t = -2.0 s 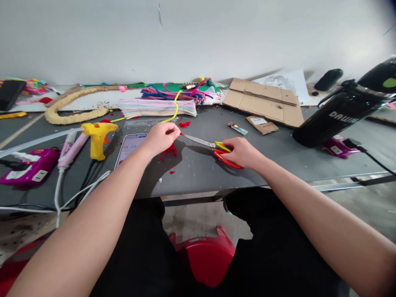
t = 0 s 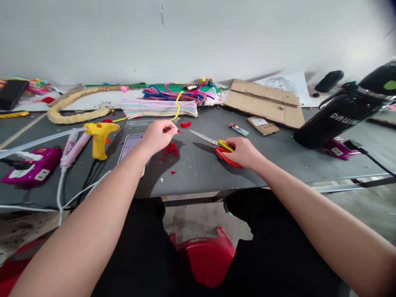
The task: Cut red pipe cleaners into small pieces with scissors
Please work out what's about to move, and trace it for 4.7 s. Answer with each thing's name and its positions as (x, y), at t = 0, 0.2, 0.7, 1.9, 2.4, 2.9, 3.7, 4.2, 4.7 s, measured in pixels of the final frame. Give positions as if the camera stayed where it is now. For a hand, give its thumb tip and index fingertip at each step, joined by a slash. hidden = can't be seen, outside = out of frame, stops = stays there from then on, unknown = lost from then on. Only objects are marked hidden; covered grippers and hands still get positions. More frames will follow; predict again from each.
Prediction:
scissors with red and yellow handles: (217, 144) (219, 142) (206, 145) (214, 147) stops
small red pipe cleaner piece: (179, 130) (178, 131) (179, 132) (177, 137) (179, 138) (180, 138) stops
left hand: (177, 131)/(176, 135) (176, 131)/(175, 136) (177, 130)/(175, 138) (176, 136)/(175, 143) (176, 142)/(179, 133) (176, 140)/(177, 142) (181, 140)/(180, 142) (177, 137)/(178, 138) (182, 141)/(181, 142)
right hand: (219, 152)/(231, 154) (220, 151)/(228, 148) (200, 138)/(199, 132) (181, 140)/(182, 142) (184, 138)/(185, 142) stops

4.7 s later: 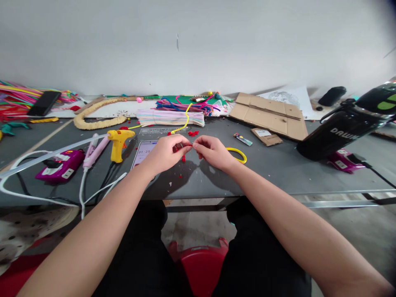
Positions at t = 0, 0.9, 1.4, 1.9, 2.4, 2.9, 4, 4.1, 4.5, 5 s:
small red pipe cleaner piece: (192, 145) (192, 147) (192, 147) (192, 144) (192, 145) (192, 146) (193, 146) (192, 145) (189, 145) (171, 148)
left hand: (192, 148)/(190, 149) (191, 150)/(191, 150) (192, 151)/(192, 153) (190, 147)/(189, 150) (190, 147)/(188, 151) (191, 149)/(190, 153) (190, 149)/(190, 152) (189, 149)/(190, 152) (189, 147)/(188, 150) (172, 150)/(170, 150)
right hand: (193, 145)/(195, 150) (192, 147)/(195, 152) (192, 148)/(193, 151) (195, 143)/(195, 147) (194, 145)/(195, 147) (193, 147)/(193, 151) (195, 147)/(195, 151) (196, 146)/(196, 150) (196, 145)/(196, 149) (198, 141)/(207, 152)

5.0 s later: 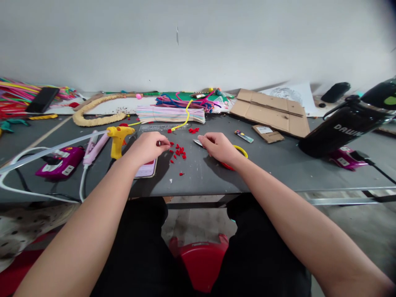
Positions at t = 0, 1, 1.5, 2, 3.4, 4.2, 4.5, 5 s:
small red pipe cleaner piece: hidden (190, 131) (199, 142) (200, 139) (191, 138) stops
left hand: (172, 147)/(170, 147) (171, 135)/(168, 142) (201, 146)/(199, 148) (200, 137)/(194, 147) (186, 137)/(186, 141) (188, 138)/(190, 143) stops
right hand: (199, 137)/(208, 149) (193, 132)/(193, 133) (202, 148)/(201, 144) (218, 150)/(222, 146) (228, 157)/(232, 152) (227, 156)/(235, 154) stops

